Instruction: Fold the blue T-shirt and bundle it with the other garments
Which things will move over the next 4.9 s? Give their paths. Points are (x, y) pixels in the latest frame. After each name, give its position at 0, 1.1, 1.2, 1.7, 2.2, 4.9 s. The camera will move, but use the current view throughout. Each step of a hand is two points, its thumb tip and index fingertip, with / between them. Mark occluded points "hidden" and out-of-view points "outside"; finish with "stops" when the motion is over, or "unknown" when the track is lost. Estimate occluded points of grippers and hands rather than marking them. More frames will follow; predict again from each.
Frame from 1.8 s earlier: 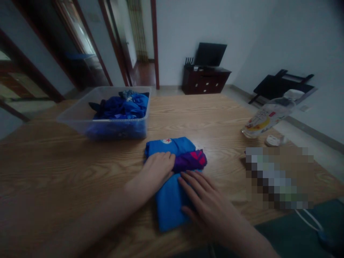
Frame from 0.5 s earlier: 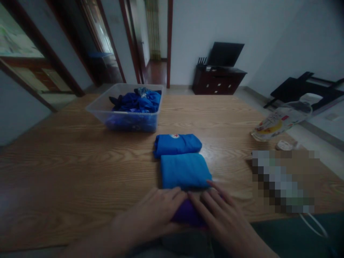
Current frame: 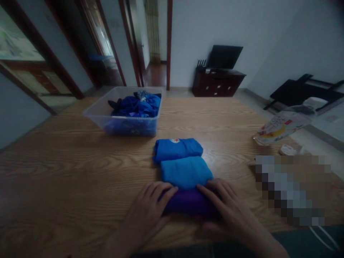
rolled purple garment with pink print: (187, 201) (193, 183) (192, 165) (185, 164) (184, 159) (184, 161)
left hand: (169, 208)/(177, 189) (173, 185)/(192, 169) (175, 170)/(188, 157) (173, 169)/(181, 158) (176, 164)/(183, 153) (182, 202)/(182, 188)
right hand: (201, 219)/(199, 186) (214, 186)/(201, 171) (211, 168)/(199, 157) (201, 163)/(193, 158) (191, 198)/(192, 160) unknown

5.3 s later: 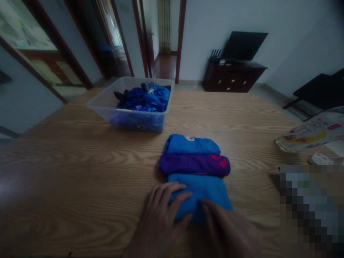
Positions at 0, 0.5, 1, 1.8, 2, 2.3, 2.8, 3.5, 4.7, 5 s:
rolled purple garment with pink print: (195, 165) (195, 165) (195, 165) (195, 165) (195, 165) (195, 165) (189, 163) (196, 176) (188, 177) (188, 177)
folded light blue T-shirt: (197, 194) (197, 194) (197, 194) (197, 194) (197, 194) (197, 194) (194, 195) (182, 171) (165, 174) (165, 174)
folded blue garment with star logo: (192, 145) (192, 145) (192, 145) (192, 145) (192, 145) (192, 145) (189, 146) (223, 176) (219, 180) (219, 180)
left hand: (190, 210)/(191, 195) (192, 210)/(191, 194) (188, 212)/(191, 195) (186, 210)/(190, 194) (189, 210)/(190, 194) (190, 214)/(193, 199) (167, 207)/(183, 206) (184, 182)/(179, 159) (179, 189)/(185, 165) (179, 188)/(185, 166)
right hand: (208, 214)/(201, 201) (206, 208)/(200, 208) (216, 217)/(206, 198) (213, 208)/(212, 184) (218, 200)/(228, 180) (220, 209)/(220, 217) (195, 149)/(190, 139) (209, 195)/(214, 181) (204, 183)/(203, 155) (191, 195)/(184, 170)

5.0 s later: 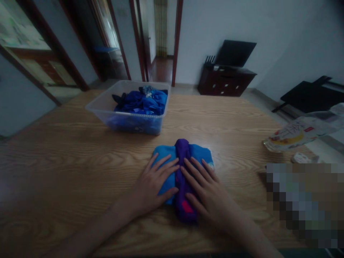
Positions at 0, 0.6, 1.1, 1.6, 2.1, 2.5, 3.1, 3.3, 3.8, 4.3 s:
rolled purple garment with pink print: (184, 176) (184, 176) (184, 176) (184, 176) (184, 176) (184, 176) (184, 176) (184, 178) (183, 177) (176, 168)
folded light blue T-shirt: (164, 171) (164, 171) (164, 171) (164, 171) (164, 171) (164, 171) (164, 171) (160, 175) (162, 172) (173, 155)
folded blue garment with star logo: (203, 170) (203, 170) (203, 170) (203, 170) (203, 170) (203, 170) (203, 170) (211, 183) (210, 185) (191, 205)
left hand: (176, 187)/(181, 167) (183, 172)/(186, 154) (194, 194)/(191, 155) (197, 241)/(198, 199) outside/(198, 210) outside/(200, 210) (157, 196)/(157, 165) (149, 170)/(145, 157) (174, 161)/(169, 153) (186, 182)/(173, 145)
right hand: (187, 194)/(180, 170) (190, 213)/(182, 186) (200, 194)/(197, 170) (198, 183)/(185, 168) (183, 168)/(180, 151) (183, 166)/(178, 150) (206, 196)/(201, 172) (218, 187)/(215, 168) (208, 191)/(210, 173) (208, 213)/(198, 192)

